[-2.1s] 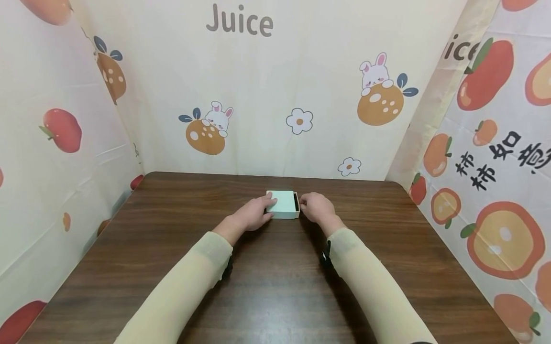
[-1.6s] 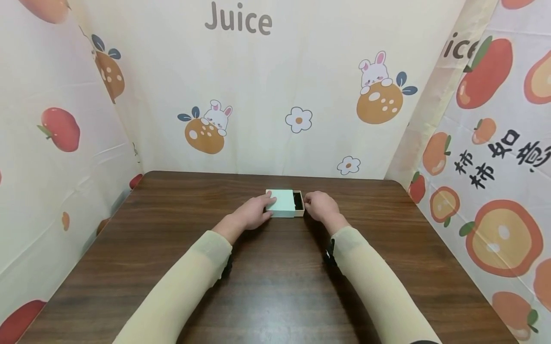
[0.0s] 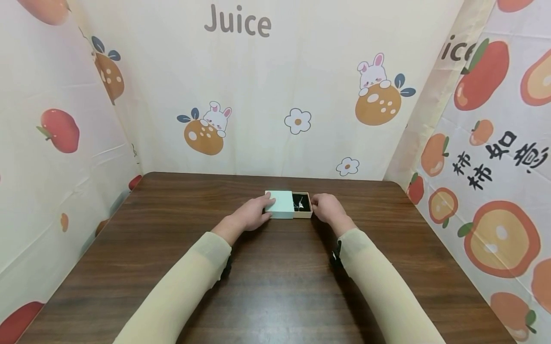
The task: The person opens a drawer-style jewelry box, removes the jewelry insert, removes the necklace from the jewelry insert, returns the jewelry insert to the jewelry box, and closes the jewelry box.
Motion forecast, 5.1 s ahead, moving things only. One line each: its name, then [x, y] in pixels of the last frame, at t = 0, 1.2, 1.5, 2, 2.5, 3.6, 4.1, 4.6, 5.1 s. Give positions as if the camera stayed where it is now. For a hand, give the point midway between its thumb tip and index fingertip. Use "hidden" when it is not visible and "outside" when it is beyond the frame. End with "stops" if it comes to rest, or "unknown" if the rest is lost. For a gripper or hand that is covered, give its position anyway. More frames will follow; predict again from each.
right hand: [314, 207] [319, 207] [320, 207] [320, 206] [317, 197] [312, 201] [313, 202] [317, 195] [318, 193]

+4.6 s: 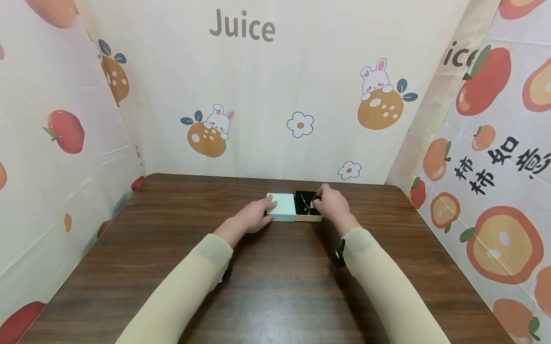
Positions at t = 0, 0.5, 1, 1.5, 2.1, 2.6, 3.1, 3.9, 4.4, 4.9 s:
black jewelry insert: [306, 203] [308, 201] [310, 197] [308, 189] [298, 181] [288, 182] stops
thin chain necklace with pendant: [309, 204] [310, 203] [312, 199] [310, 192] [300, 185] [291, 187] stops
right hand: [319, 198] [320, 196] [323, 193] [320, 185] [311, 178] [302, 177] stops

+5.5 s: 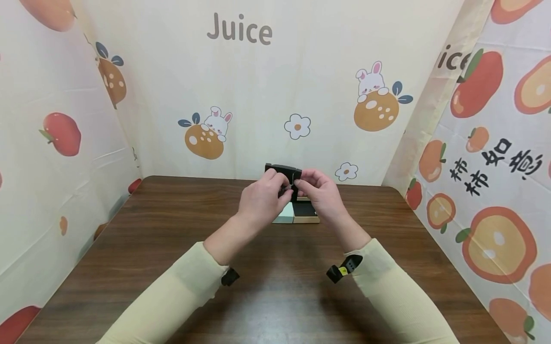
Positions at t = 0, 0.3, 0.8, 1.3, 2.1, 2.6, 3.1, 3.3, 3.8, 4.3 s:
black jewelry insert: [287, 177] [289, 178] [287, 186] [283, 188] [283, 190] [283, 193] [284, 194] stops
thin chain necklace with pendant: [292, 186] [292, 184] [286, 172] [279, 161] [269, 151] [265, 148] [263, 143] [262, 144] [241, 134] [244, 148]
left hand: [289, 190] [288, 190] [283, 172] [277, 154] [262, 133] [250, 123] [243, 116] [241, 116] [236, 118] [235, 131]
right hand: [296, 180] [297, 180] [298, 182] [298, 184] [298, 187] [298, 189] stops

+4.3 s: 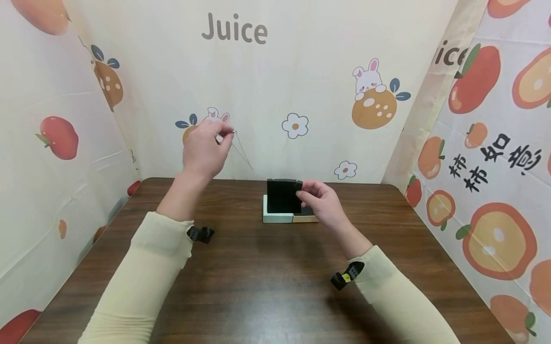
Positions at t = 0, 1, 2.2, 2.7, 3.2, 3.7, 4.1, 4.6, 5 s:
thin chain necklace with pendant: [240, 148] [227, 180] [215, 212] stops
left hand: [231, 131] [226, 169] [206, 202] [205, 213] [211, 206] [247, 204] [267, 210] [271, 214] [271, 214]

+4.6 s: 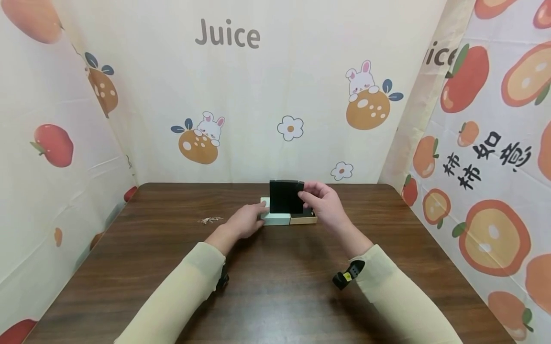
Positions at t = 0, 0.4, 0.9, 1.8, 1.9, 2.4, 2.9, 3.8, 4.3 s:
black jewelry insert: [286, 196] [287, 194] [293, 191] [302, 195] [303, 198] [302, 203] [301, 206] stops
right hand: [301, 192] [301, 190] [306, 186] [314, 190] [314, 192] [313, 198] [313, 204] [308, 211] [310, 212]

